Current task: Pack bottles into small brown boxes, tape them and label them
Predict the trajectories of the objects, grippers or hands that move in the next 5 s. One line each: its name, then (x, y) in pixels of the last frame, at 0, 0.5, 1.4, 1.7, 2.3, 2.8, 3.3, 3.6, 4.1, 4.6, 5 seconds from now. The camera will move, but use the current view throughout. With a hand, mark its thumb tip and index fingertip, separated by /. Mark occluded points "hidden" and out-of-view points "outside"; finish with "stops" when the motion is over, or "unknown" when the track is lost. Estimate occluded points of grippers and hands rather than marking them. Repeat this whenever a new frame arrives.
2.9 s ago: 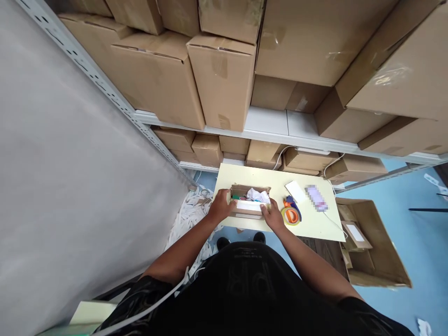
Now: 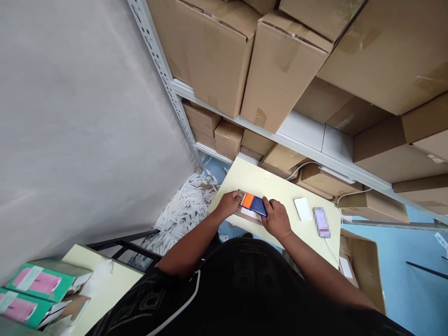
small brown cardboard box: (251, 209) (248, 208) (252, 205) (257, 206) (261, 206) (257, 209) (259, 205) (260, 203) (264, 199) stops
blue and orange tape dispenser: (255, 204) (254, 206) (258, 201) (280, 209) (287, 218) (286, 224) (294, 222) (294, 222) (289, 223) (295, 223) (298, 231)
left hand: (240, 195)/(241, 200) (232, 198)/(231, 200) (246, 216)/(244, 194) (247, 215)/(244, 194) (248, 217)/(246, 194) (236, 208)/(233, 190) (237, 211)/(236, 201) (242, 199)/(239, 199) (236, 203)/(236, 203) (289, 207)/(283, 216) (291, 213)/(288, 216)
right hand: (264, 214)/(262, 197) (263, 215)/(261, 199) (259, 212)/(260, 195) (281, 219)/(283, 202) (285, 224)/(284, 209) (288, 223)/(288, 223) (269, 223)/(271, 213) (273, 204)/(271, 209) (290, 225)/(294, 222) (294, 225)/(294, 220) (295, 236)/(297, 224)

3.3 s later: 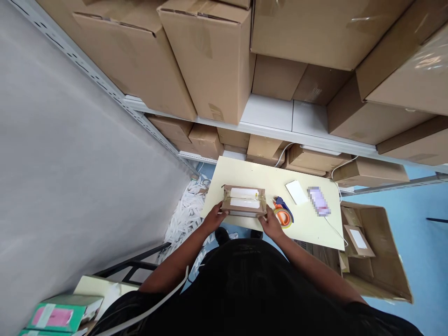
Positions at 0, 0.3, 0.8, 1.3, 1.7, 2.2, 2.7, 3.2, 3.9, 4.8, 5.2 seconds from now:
blue and orange tape dispenser: (282, 212) (282, 212) (281, 211) (286, 210) (287, 219) (284, 220) (266, 234) (263, 222) (270, 219) (274, 213) (276, 214)
left hand: (226, 211)/(225, 201) (229, 198)/(228, 198) (222, 204)/(223, 203) (275, 196)/(272, 206) (281, 201)/(278, 205) (277, 206)/(281, 200) (265, 200)/(268, 199) (248, 184)/(243, 178) (250, 216)/(249, 194) (249, 227)/(255, 207) unknown
right hand: (261, 216)/(262, 205) (261, 196)/(261, 201) (285, 213)/(289, 208) (288, 211)/(288, 206) (289, 223)/(290, 210) (286, 229)/(290, 215) (269, 240)/(267, 230) (266, 227)/(263, 220) (270, 223)/(269, 215) (276, 218)/(275, 212) (278, 221)/(277, 212)

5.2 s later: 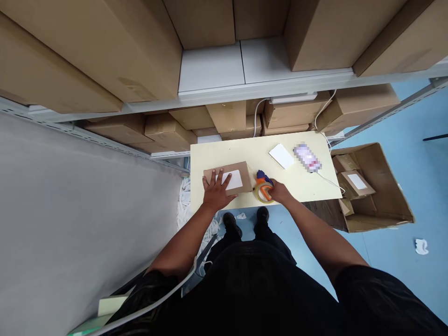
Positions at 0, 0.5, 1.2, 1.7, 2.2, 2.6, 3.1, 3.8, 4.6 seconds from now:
small brown cardboard box: (232, 180) (233, 177) (228, 175) (221, 181) (220, 181) (221, 180) stops
blue and orange tape dispenser: (263, 188) (254, 181) (250, 200) (255, 187) (253, 203) (246, 211) (272, 192) (228, 60) (228, 60)
right hand: (269, 192)/(266, 184) (259, 187)/(257, 179) (258, 208)/(256, 198) (264, 193)/(259, 183) (261, 203)/(252, 195) (257, 209)/(248, 200) (276, 190)/(277, 186) (243, 199)/(241, 190) (238, 191)/(240, 183)

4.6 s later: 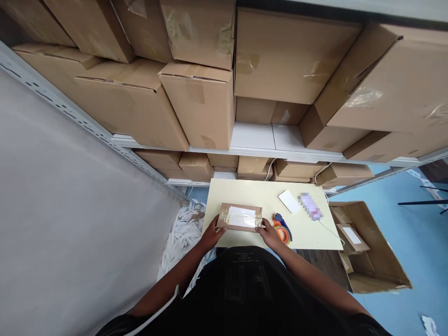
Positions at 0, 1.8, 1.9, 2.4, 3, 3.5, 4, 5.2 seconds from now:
white adhesive label: (289, 202) (289, 202) (289, 202) (289, 202) (289, 202) (289, 201) (290, 200) (300, 212)
left hand: (226, 227)/(222, 214) (222, 217)/(223, 212) (226, 215)/(228, 210) (242, 212)/(244, 207) (263, 208)/(265, 208) (285, 200)/(286, 200) (285, 197)/(284, 200) (299, 206)/(300, 202)

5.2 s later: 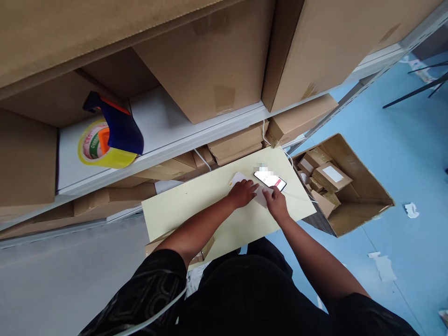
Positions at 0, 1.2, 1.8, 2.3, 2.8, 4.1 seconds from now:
white adhesive label: (261, 196) (232, 213) (125, 300) (109, 308) outside outside
left hand: (255, 194)/(258, 185) (189, 237)/(199, 234) outside/(85, 319) outside outside outside

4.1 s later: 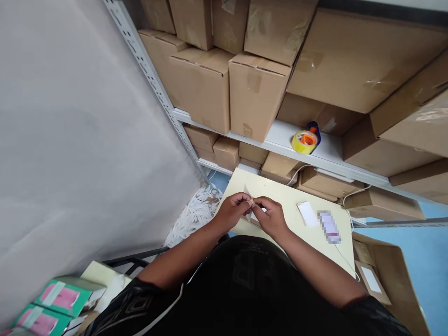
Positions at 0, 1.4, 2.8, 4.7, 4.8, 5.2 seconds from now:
small brown cardboard box: (252, 217) (252, 217) (254, 212) (348, 250) stops
white adhesive label: (249, 199) (251, 200) (254, 209) (429, 269) (429, 269) hidden
left hand: (253, 202)/(251, 206) (222, 194)/(223, 202) (243, 204)/(242, 202) (428, 249)/(412, 248) (425, 247)/(408, 247) (393, 270)/(377, 266)
right hand: (253, 205)/(249, 207) (269, 205)/(267, 204) (270, 215)/(270, 215) outside outside unknown

